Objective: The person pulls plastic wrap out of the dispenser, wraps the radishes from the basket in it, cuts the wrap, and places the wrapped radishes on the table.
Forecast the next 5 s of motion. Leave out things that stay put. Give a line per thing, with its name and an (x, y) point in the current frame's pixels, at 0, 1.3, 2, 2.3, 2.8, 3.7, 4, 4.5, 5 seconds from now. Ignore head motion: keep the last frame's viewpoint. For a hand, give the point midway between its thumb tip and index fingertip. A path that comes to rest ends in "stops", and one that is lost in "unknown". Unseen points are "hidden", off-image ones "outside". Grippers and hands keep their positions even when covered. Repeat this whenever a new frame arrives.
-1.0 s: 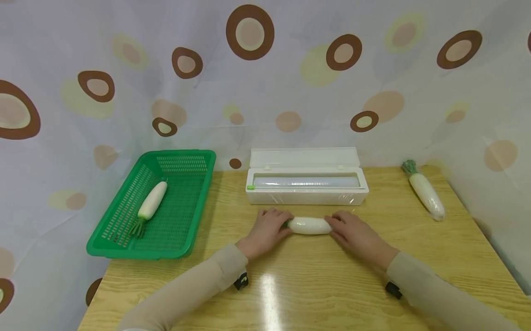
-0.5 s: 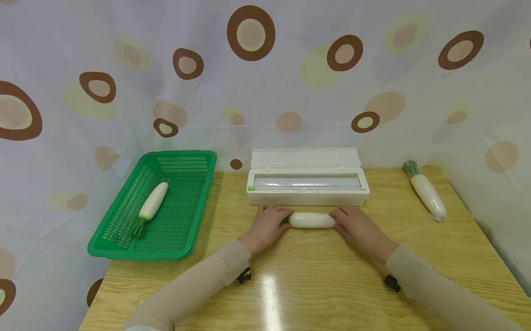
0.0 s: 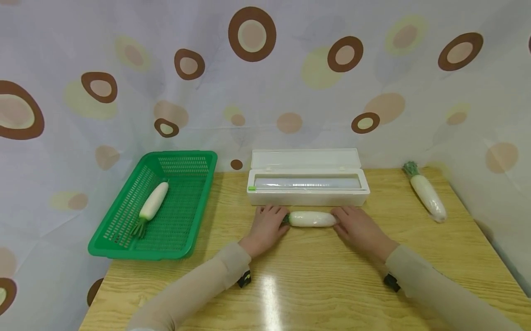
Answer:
white radish with green leaves: (309, 219) (294, 207) stops
sheet of clear plastic wrap: (311, 213) (284, 209) stops
small green slide cutter: (251, 188) (251, 188) (252, 191) (252, 191) (253, 190) (258, 190) (260, 190) (263, 190) (299, 188)
left hand: (295, 217) (265, 183) (263, 185) stops
right hand: (336, 217) (281, 189) (258, 187) (259, 188) (258, 189) (267, 188) (269, 188) (271, 188) (305, 188)

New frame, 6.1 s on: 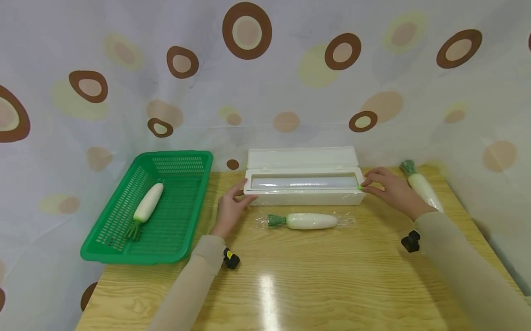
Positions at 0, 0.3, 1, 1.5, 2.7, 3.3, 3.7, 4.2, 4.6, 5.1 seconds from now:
white radish with green leaves: (306, 221) (306, 221) (306, 221) (306, 226) (309, 228) (316, 234) (319, 245) (309, 261) (311, 257) (308, 251)
sheet of clear plastic wrap: (307, 212) (307, 212) (305, 212) (309, 212) (309, 212) (311, 218) (313, 230) (307, 245) stops
left hand: (259, 186) (259, 188) (269, 194) (306, 222) (304, 219) (312, 227) (313, 238) (304, 253) (302, 250) (299, 245)
right hand: (366, 189) (365, 189) (342, 202) (323, 221) (325, 220) (333, 222) (335, 235) (329, 254) (328, 250) (328, 245)

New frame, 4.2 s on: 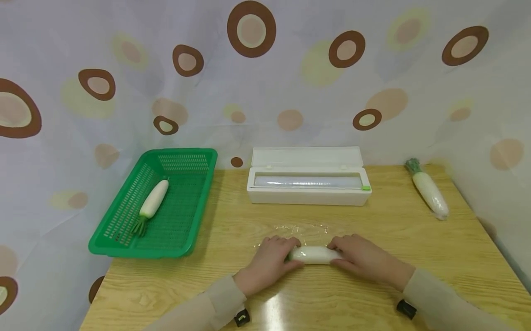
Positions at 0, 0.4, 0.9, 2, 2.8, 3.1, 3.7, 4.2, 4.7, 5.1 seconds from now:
white radish with green leaves: (311, 255) (311, 250) (310, 244) (308, 229) (309, 239) (308, 235) (308, 232) (309, 230) (312, 243) (311, 237)
sheet of clear plastic wrap: (309, 243) (310, 241) (310, 239) (309, 229) (309, 239) (309, 235) (309, 232) (310, 230) (312, 243) (312, 237)
left hand: (306, 251) (305, 247) (302, 242) (300, 224) (299, 232) (300, 228) (299, 228) (299, 229) (302, 242) (301, 234)
right hand: (331, 252) (331, 248) (331, 242) (331, 226) (334, 235) (332, 233) (332, 231) (332, 230) (337, 241) (338, 236)

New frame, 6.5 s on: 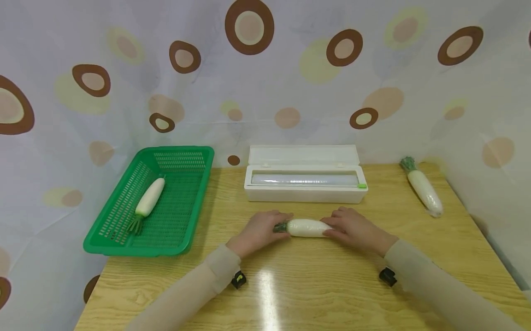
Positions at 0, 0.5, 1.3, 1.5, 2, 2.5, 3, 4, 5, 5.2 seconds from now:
left hand: (297, 223) (277, 223) (273, 225) (272, 224) (272, 218) (304, 225) stops
right hand: (326, 225) (326, 225) (326, 225) (326, 225) (326, 225) (326, 225) (349, 226) (341, 224) stops

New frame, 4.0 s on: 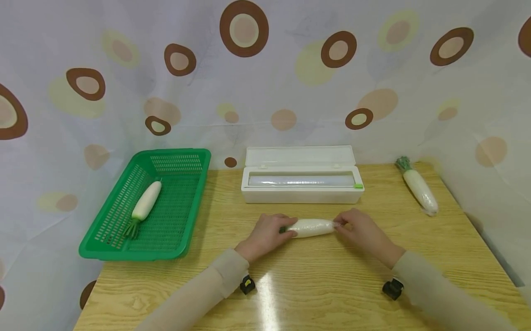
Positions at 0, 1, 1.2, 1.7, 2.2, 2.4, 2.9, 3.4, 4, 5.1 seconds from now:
right hand: (338, 224) (335, 225) (335, 224) (333, 224) (329, 221) (329, 224) (332, 221) (331, 228) (329, 226) (312, 231)

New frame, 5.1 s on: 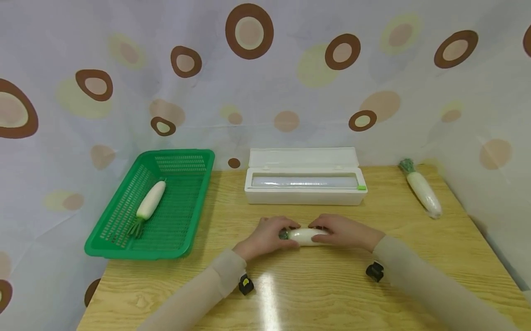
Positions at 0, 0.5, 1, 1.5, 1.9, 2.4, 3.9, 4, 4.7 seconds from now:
white radish with green leaves: (306, 236) (307, 243) (308, 253) (312, 249) (344, 213) (403, 180) (395, 189) (395, 189) (396, 185)
sheet of clear plastic wrap: (306, 236) (307, 243) (308, 253) (312, 249) (344, 213) (403, 180) (395, 189) (395, 189) (396, 185)
left hand: (305, 233) (300, 229) (287, 217) (283, 216) (283, 216) (288, 223) (285, 224) (283, 222) (266, 184)
right hand: (315, 232) (313, 240) (315, 249) (322, 246) (356, 215) (406, 183) (402, 186) (401, 184) (356, 186)

